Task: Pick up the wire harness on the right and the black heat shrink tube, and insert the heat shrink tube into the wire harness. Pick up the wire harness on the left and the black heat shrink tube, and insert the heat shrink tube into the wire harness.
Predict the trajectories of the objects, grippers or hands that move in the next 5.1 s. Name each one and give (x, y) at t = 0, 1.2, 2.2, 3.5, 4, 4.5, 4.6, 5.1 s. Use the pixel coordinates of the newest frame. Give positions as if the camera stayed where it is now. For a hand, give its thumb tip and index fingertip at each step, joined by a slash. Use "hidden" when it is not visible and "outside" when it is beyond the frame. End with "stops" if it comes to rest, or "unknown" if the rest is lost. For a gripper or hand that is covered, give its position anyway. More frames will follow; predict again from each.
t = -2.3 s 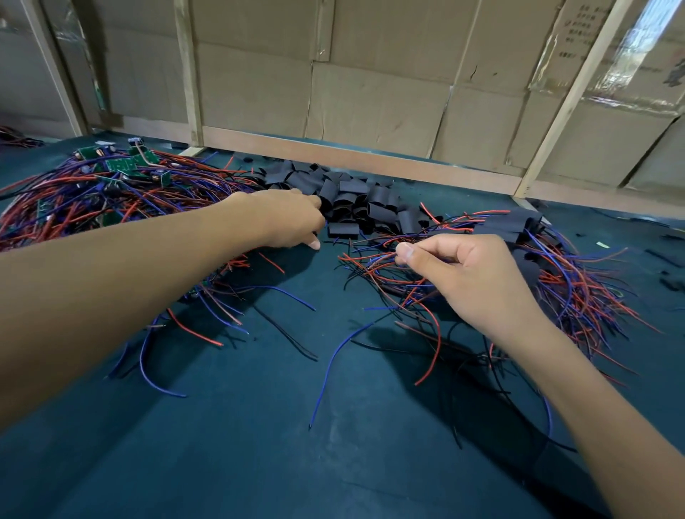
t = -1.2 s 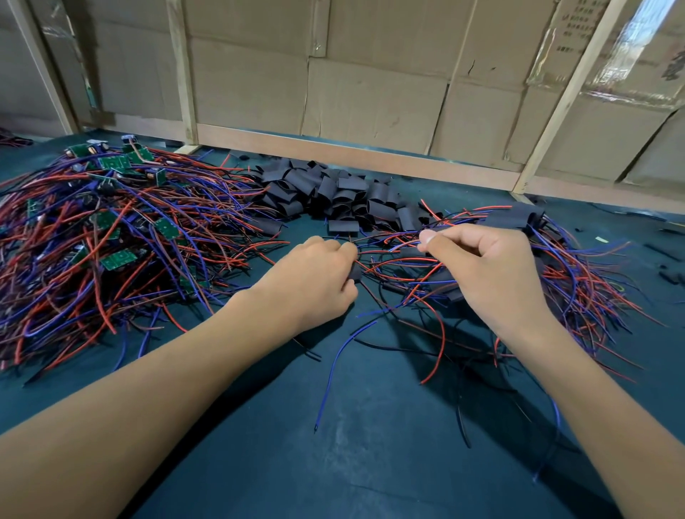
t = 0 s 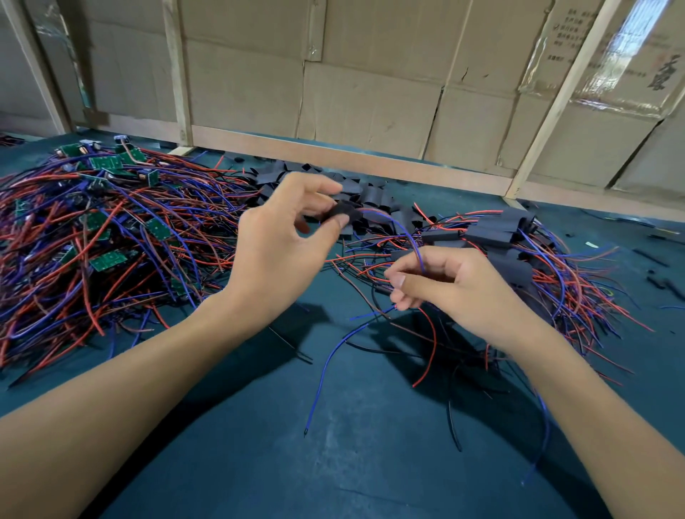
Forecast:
wire harness with small circuit board: (412, 280) (400, 226) (395, 237) (479, 234) (487, 229) stops
black heat shrink tube: (346, 217) (361, 230) (388, 239) (477, 234) (486, 228) stops
black heat shrink tube: (256, 227) (256, 227) (256, 227) hidden (283, 240) (405, 272) (401, 276) (381, 397)
left hand: (342, 218)/(336, 191) (354, 242)/(362, 205) (377, 252)/(391, 214) (261, 241)/(260, 228) (263, 242)/(276, 226) (388, 270)/(379, 290) (386, 265)/(378, 286) (272, 257)/(259, 250)
right hand: (394, 282)/(390, 281) (421, 236)/(420, 227) (401, 244)/(407, 221) (498, 232)/(501, 219) (513, 218)/(501, 209) (395, 289)/(392, 239) (392, 295)/(386, 248) (395, 297)/(382, 288)

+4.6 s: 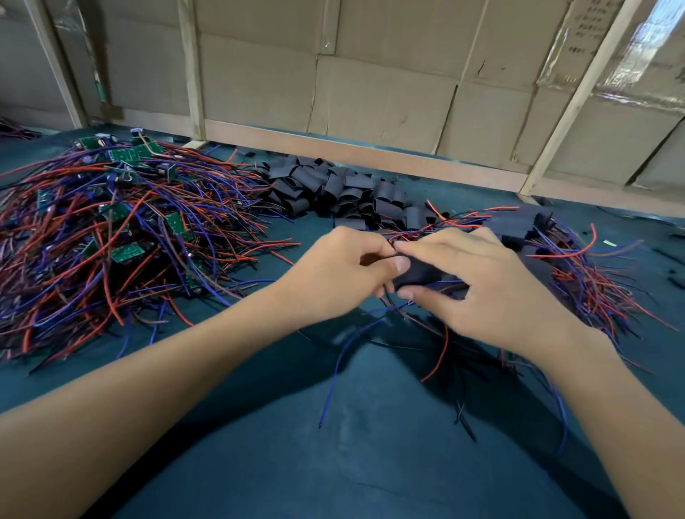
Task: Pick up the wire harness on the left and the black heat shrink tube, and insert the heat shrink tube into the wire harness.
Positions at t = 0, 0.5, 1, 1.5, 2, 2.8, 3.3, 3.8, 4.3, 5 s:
black heat shrink tube: (417, 272) (395, 393) (394, 392) (433, 245) (444, 236) (431, 231) (424, 237) (438, 233) (460, 224) (429, 242)
wire harness with small circuit board: hidden (248, 262) (267, 267) (293, 287) (290, 305) (287, 308) (290, 311) (307, 294) (346, 232) (359, 211)
left hand: (403, 260)/(394, 281) (287, 251)/(273, 244) (293, 239)/(306, 235) (361, 205)/(381, 203) (383, 216)/(388, 231) (378, 229)/(380, 239) (387, 240)/(379, 253) (392, 278)/(391, 248) (355, 222)/(351, 243) (352, 211)/(360, 208)
right hand: (408, 291)/(403, 243) (410, 293)/(397, 284) (382, 393)/(382, 361) (444, 240)/(461, 229) (452, 232)/(442, 204) (440, 239)/(438, 214) (426, 251)/(436, 227) (440, 238)/(455, 218) (462, 229)/(473, 212) (427, 252)/(431, 221)

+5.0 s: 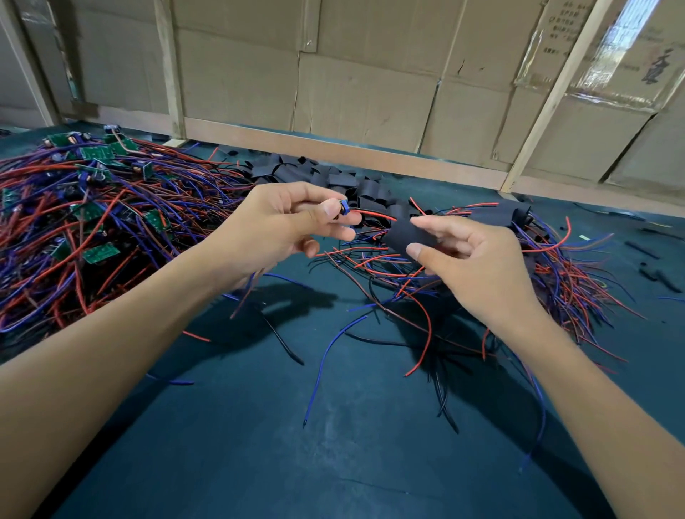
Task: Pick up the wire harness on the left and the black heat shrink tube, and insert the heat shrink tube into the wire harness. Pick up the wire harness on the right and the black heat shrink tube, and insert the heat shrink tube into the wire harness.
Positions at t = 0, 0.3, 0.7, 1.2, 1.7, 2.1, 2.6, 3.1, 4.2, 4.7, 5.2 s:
black heat shrink tube: (411, 239) (398, 235) (396, 238) (395, 249) (398, 247) (389, 255) (394, 245) (510, 216) (503, 214) stops
wire harness with small circuit board: (340, 208) (356, 224) (365, 227) (367, 237) (368, 237) (367, 247) (383, 245) (510, 217) (503, 215) stops
wire harness with small circuit board: hidden hidden hidden hidden hidden hidden hidden hidden (352, 252) (342, 249) (274, 160)
wire harness with small circuit board: hidden hidden hidden hidden hidden hidden hidden hidden (325, 307) (341, 310) (357, 313)
left hand: (333, 208)/(341, 205) (345, 221)/(362, 217) (350, 225)/(356, 228) (362, 222)/(356, 247) (361, 225)/(353, 249) (370, 237)/(355, 254) (362, 238)/(360, 243) (252, 241)/(243, 240) (387, 232)/(394, 228) (349, 261)/(350, 242) (291, 142)/(298, 122)
right hand: (408, 248)/(411, 217) (406, 243)/(407, 212) (406, 249)/(398, 217) (382, 270)/(384, 226) (386, 265)/(383, 224) (381, 272)/(376, 232) (393, 257)/(388, 226) (515, 223)/(514, 190) (376, 264)/(374, 269) (418, 224)/(412, 225) (543, 162)/(467, 218)

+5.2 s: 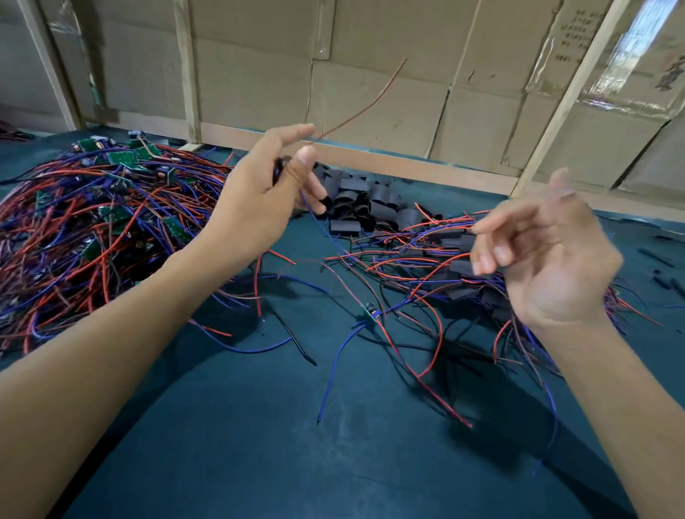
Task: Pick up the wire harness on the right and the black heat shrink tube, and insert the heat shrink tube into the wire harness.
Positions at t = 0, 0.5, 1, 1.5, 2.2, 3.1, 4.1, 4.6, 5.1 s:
wire harness with small circuit board: (291, 166) (357, 195) (375, 225) (378, 231) (425, 214) (493, 244) (546, 286) (546, 281) (542, 280)
black heat shrink tube: (345, 226) hidden hidden hidden hidden hidden (358, 242) (366, 243) (377, 254)
left hand: (308, 148)/(315, 129) (366, 179)/(389, 175) (387, 214)/(415, 217) (391, 221)/(410, 242) (378, 241)/(390, 256) (374, 213)/(365, 227) (359, 249)/(344, 231) (364, 258)/(364, 232) (367, 256)/(365, 247)
right hand: (557, 170)/(480, 224) (426, 225)/(407, 243) (507, 177)/(441, 182) (398, 267)/(389, 235) (443, 210)/(443, 226) (414, 238)/(403, 240) (409, 245)/(409, 243) (413, 242)/(412, 241) (396, 262)/(416, 254)

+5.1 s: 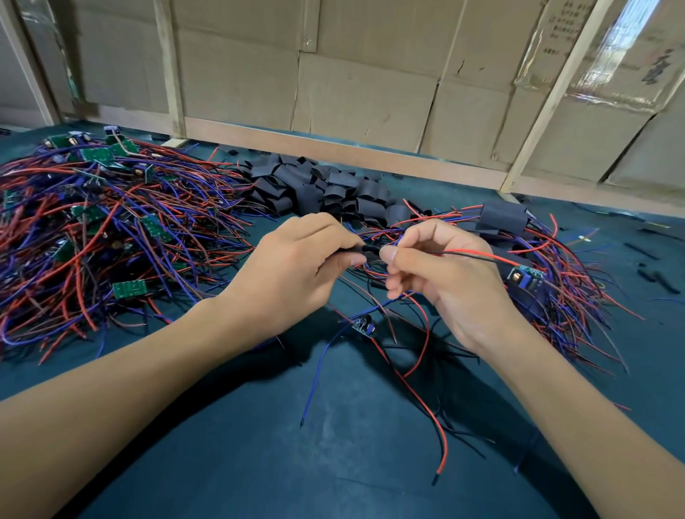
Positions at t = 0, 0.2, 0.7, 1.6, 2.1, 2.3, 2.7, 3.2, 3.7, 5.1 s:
wire harness with small circuit board: (526, 277) (511, 271) (459, 225) (402, 233) (388, 232) (388, 233) (377, 239) (378, 237) (371, 242) (439, 208)
black heat shrink tube: (364, 251) (341, 235) (301, 199) (351, 239) (359, 234) (359, 236) (357, 242) (358, 238) (359, 243) (437, 207)
left hand: (352, 254)/(350, 244) (339, 237)/(336, 234) (293, 196)/(290, 194) (347, 248)/(343, 224) (351, 246)/(347, 211) (351, 247)/(349, 212) (354, 251)/(353, 222) (354, 249)/(355, 218) (356, 247)/(350, 227) (363, 248)/(367, 184)
right hand: (381, 260)/(401, 252) (380, 253)/(386, 238) (407, 229)/(405, 213) (404, 230)/(384, 224) (393, 239)/(391, 234) (399, 238)/(392, 236) (390, 245)/(383, 244) (391, 243)/(387, 241) (390, 242)/(393, 238) (446, 206)/(461, 212)

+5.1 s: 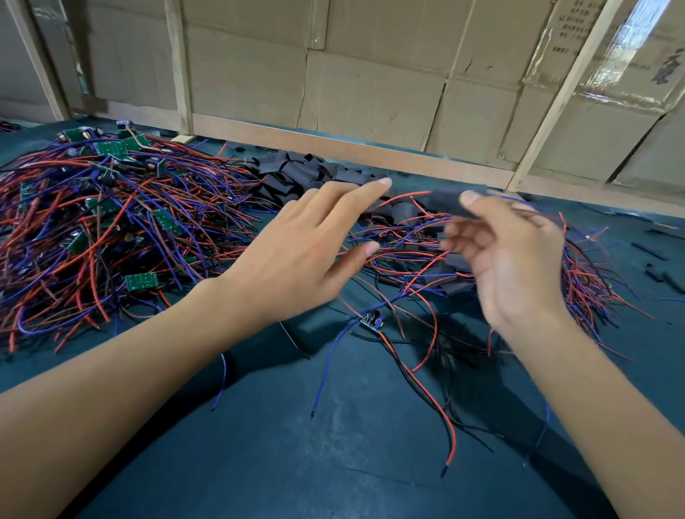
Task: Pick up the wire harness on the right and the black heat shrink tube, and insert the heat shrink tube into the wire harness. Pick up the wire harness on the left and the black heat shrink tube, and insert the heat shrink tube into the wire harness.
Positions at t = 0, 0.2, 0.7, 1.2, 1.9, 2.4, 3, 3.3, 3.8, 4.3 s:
wire harness with small circuit board: (452, 203) (525, 179) (519, 209) stops
black heat shrink tube: (449, 202) (524, 179) (516, 208) stops
wire harness with small circuit board: (371, 320) (371, 320) (378, 308) (378, 285) (388, 270) (435, 264) (447, 256) (451, 240) (465, 224) (445, 236)
black heat shrink tube: hidden hidden hidden hidden hidden hidden (323, 189) (352, 229) (348, 244) (341, 249)
left hand: (374, 243)/(378, 180) (374, 291)/(389, 251) (372, 309)/(390, 297) (364, 270)/(373, 269) (376, 262)/(379, 259) (295, 200)/(317, 178) (312, 201)/(314, 191) (359, 237)/(362, 231) (366, 244)/(375, 235) (383, 249)/(363, 256)
right hand: (457, 202)/(472, 208) (530, 177)/(531, 187) (527, 197)/(528, 199) (548, 206)/(574, 208) (385, 283)/(380, 275) (409, 241)/(418, 275) (414, 234)/(420, 257) (431, 216)/(423, 234) (451, 196)/(442, 218) (424, 215)/(415, 235)

